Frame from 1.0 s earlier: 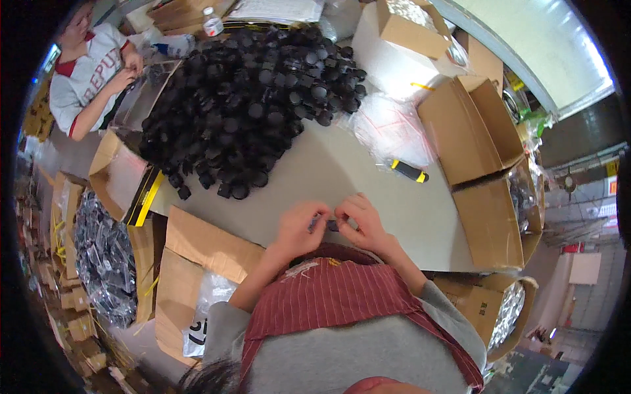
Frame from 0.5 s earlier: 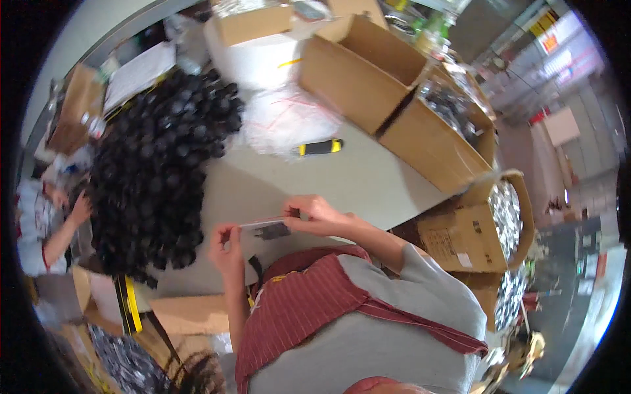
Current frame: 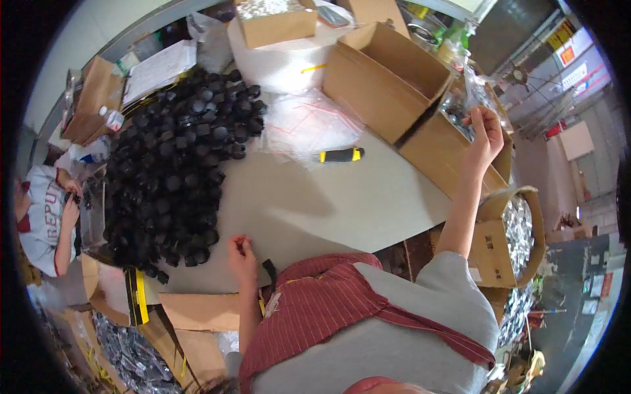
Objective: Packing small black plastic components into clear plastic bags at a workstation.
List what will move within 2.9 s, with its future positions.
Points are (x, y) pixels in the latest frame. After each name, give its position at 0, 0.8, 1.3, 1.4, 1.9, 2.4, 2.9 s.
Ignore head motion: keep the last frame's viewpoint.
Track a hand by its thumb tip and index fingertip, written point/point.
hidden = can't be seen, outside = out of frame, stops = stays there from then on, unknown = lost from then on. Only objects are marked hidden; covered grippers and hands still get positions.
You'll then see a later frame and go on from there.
empty clear zip bag: hidden hidden (291, 141) (283, 182) (254, 228) (235, 250) (231, 249)
left hand: (244, 241)/(242, 237) (250, 241)/(251, 237) (274, 219)/(267, 206) (280, 208)/(276, 196) (246, 233)/(246, 215) (223, 256)/(216, 230) (222, 258)/(216, 231)
right hand: (477, 111)/(475, 108) (298, 99)/(292, 96) (301, 162)/(305, 162) (289, 211)/(291, 207) (267, 211)/(262, 199) (256, 249)/(241, 255) (251, 244)/(237, 249)

